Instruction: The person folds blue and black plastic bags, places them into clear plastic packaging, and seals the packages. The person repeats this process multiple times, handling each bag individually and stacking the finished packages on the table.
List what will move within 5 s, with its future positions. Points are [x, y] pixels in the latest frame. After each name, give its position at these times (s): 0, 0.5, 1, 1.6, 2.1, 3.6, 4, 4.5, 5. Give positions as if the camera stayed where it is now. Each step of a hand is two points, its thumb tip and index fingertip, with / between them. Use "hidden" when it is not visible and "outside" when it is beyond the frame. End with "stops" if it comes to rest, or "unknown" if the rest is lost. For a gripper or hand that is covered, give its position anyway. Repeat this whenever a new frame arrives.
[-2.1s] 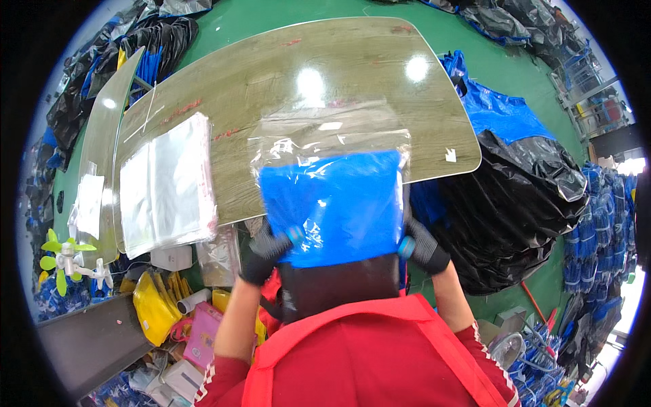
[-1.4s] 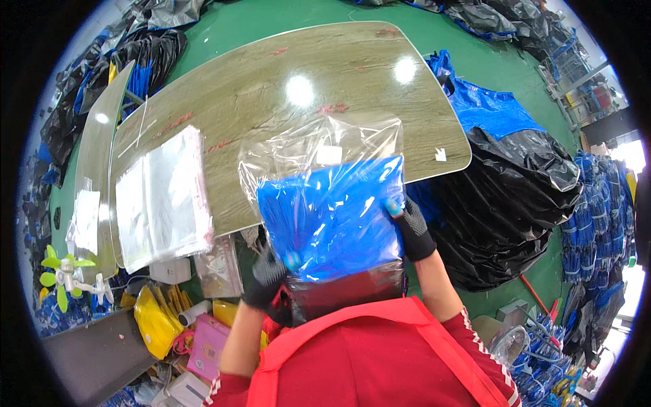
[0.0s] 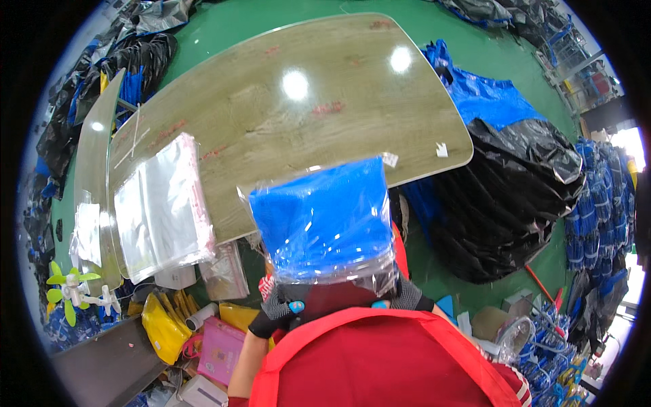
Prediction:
blue and black plastic bag: [328, 239] [309, 138] [270, 128] [388, 166] [337, 205] [325, 237] [327, 234] [328, 237] [308, 192]
clear plastic packaging bag: [323, 224] [280, 125] [251, 122] [358, 217] [333, 237] [325, 245] [327, 234] [328, 237] [304, 165]
left hand: [298, 299]/[289, 268] [325, 224]/[320, 220] [390, 206]/[411, 133] [343, 189]/[333, 121] [285, 179]/[275, 138] [267, 183]/[266, 183] [266, 163]/[267, 170] [261, 170]/[265, 173] [188, 90]/[204, 71]
right hand: [367, 293]/[364, 249] [365, 183]/[378, 150] [366, 162]/[379, 111] [409, 148]/[432, 66] [367, 173]/[370, 91] [365, 188]/[365, 176] [360, 156]/[362, 155] [366, 161]/[363, 158] [386, 33]/[384, 33]

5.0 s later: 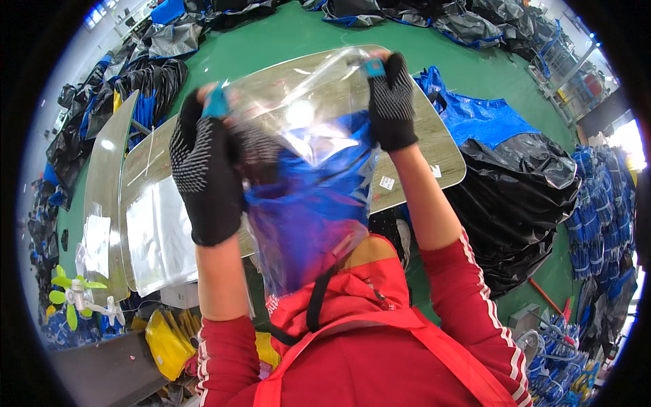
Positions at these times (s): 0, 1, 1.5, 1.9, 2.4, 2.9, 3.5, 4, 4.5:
blue and black plastic bag: [308, 198] [321, 239] [320, 237] [316, 234] [302, 227] [303, 228] [312, 225] [297, 231] [308, 238]
clear plastic packaging bag: [305, 178] [317, 222] [315, 218] [311, 215] [299, 210] [301, 212] [312, 221] [297, 227] [308, 234]
thin adhesive liner strip: hidden hidden hidden hidden [291, 162] [405, 108] [443, 122] stops
left hand: [213, 115]/[224, 101] [258, 181]/[258, 165] [219, 152]/[212, 154] [256, 153]/[262, 153] [254, 152]/[262, 151] [239, 156]/[249, 157] [241, 232]/[249, 229] [200, 235]/[212, 243] [246, 360]/[245, 359]
right hand: [374, 67]/[373, 66] [351, 150]/[351, 152] [283, 136]/[276, 131] [265, 147]/[262, 144] [262, 135]/[262, 131] [424, 57]/[428, 60] [392, 194]/[379, 193] [298, 237]/[294, 196] [276, 219]/[272, 180]

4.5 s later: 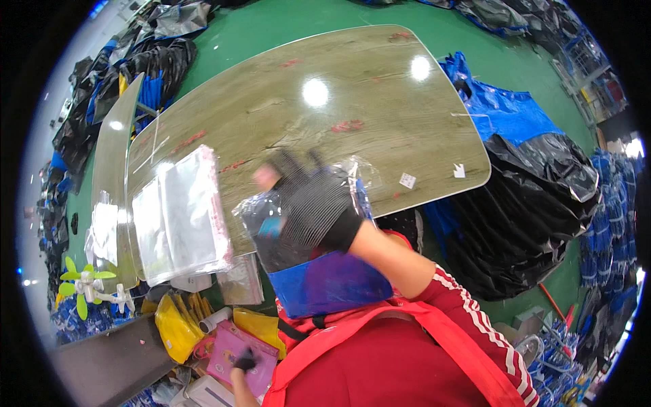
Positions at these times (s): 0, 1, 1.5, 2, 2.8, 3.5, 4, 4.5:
blue and black plastic bag: [320, 254] [441, 8] stops
clear plastic packaging bag: [320, 249] [441, 8] stops
blue and black plastic bag: [524, 140] [532, 143] [533, 130] [510, 192] [382, 147] [353, 147] [348, 129] [347, 147]
left hand: [253, 348]/[252, 346] [328, 147]/[330, 143] [344, 210]/[348, 203] [270, 121]/[303, 132] [182, 166]/[184, 161] [377, 173]/[374, 124] [413, 177]/[415, 132] [408, 160]/[406, 123]
right hand: [286, 217]/[283, 174] [482, 158]/[486, 156] [535, 117]/[536, 115] [459, 284]/[460, 276] [505, 138]/[503, 138] [497, 173]/[505, 164] [455, 38]/[466, 35] [558, 205]/[562, 186]

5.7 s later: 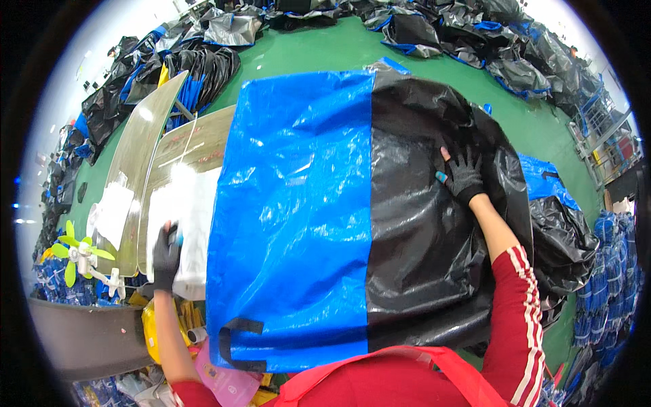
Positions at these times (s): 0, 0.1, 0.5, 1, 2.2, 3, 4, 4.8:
blue and black plastic bag: [368, 219] [369, 217] [352, 174] [360, 203] [360, 241] [378, 236] [405, 227] [404, 223]
left hand: [181, 241]/[176, 229] [205, 183]/[205, 178] [204, 127]/[186, 125] [396, 240]/[407, 204] [166, 214]/[175, 205] [292, 172]/[288, 145] [468, 261]/[491, 232] [435, 258]/[458, 237]
right hand: [438, 175]/[443, 148] [436, 176]/[442, 148] [445, 158]/[450, 132] [427, 65]/[429, 39] [458, 283]/[441, 267] [447, 209]/[450, 186] [533, 197]/[523, 192] [480, 238]/[485, 233]

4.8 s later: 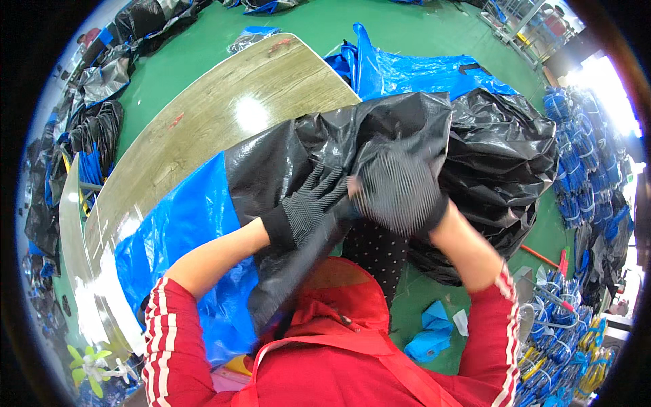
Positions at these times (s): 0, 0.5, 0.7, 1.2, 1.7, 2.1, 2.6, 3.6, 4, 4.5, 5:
blue and black plastic bag: [264, 219] [252, 211] [264, 213] [243, 234] [261, 225] [265, 217] [270, 210] [244, 231] [221, 248] stops
left hand: [332, 229]/[348, 195] [314, 216]/[319, 189] [272, 229]/[271, 205] [141, 331]/[143, 329] [145, 289]/[128, 285] [174, 234]/[160, 220] [329, 199]/[308, 151] [320, 201]/[309, 156] [224, 235]/[213, 208] [167, 273]/[142, 266] [144, 291]/[154, 280]
right hand: [359, 197]/[368, 186] [318, 137]/[320, 125] [321, 136]/[324, 122] [332, 130]/[338, 113] [338, 142]/[339, 124] [333, 144]/[337, 129] [381, 136]/[391, 116] [330, 182]/[344, 147] [255, 252]/[235, 212] [220, 249]/[212, 209] [197, 249]/[190, 224]

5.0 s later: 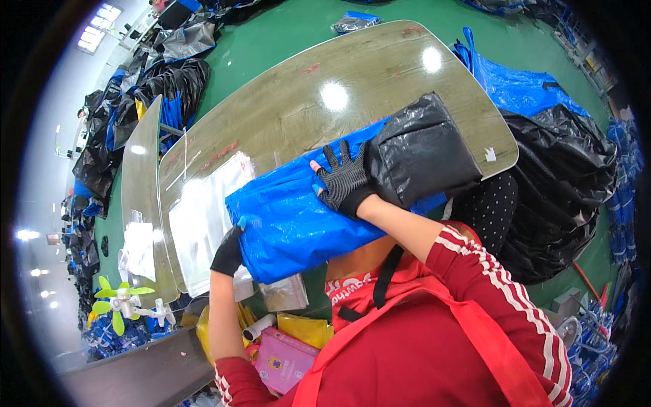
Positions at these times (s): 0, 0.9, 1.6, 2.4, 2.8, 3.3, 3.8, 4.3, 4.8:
blue and black plastic bag: [346, 193] [411, 157] [420, 188] [429, 151] [447, 193] [408, 210] [363, 243] [367, 241] [366, 238]
clear plastic packaging bag: [205, 224] [205, 224] [205, 224] [286, 181] [311, 165] [308, 157] [314, 170] [336, 140] [352, 146]
left hand: [238, 221]/[247, 216] [440, 131]/[430, 115] [410, 136]/[414, 124] [329, 191]/[322, 181] [348, 190]/[340, 188] [339, 173]/[337, 169] [337, 195]/[332, 187] [334, 195]/[332, 182] [315, 192]/[291, 183]
right hand: [319, 187]/[315, 162] [380, 233]/[367, 216] [462, 190]/[461, 168] [476, 165]/[468, 145] [490, 185]/[479, 160] [445, 217]/[442, 191] [377, 159]/[377, 164] [399, 179]/[406, 182] [424, 173]/[425, 180]

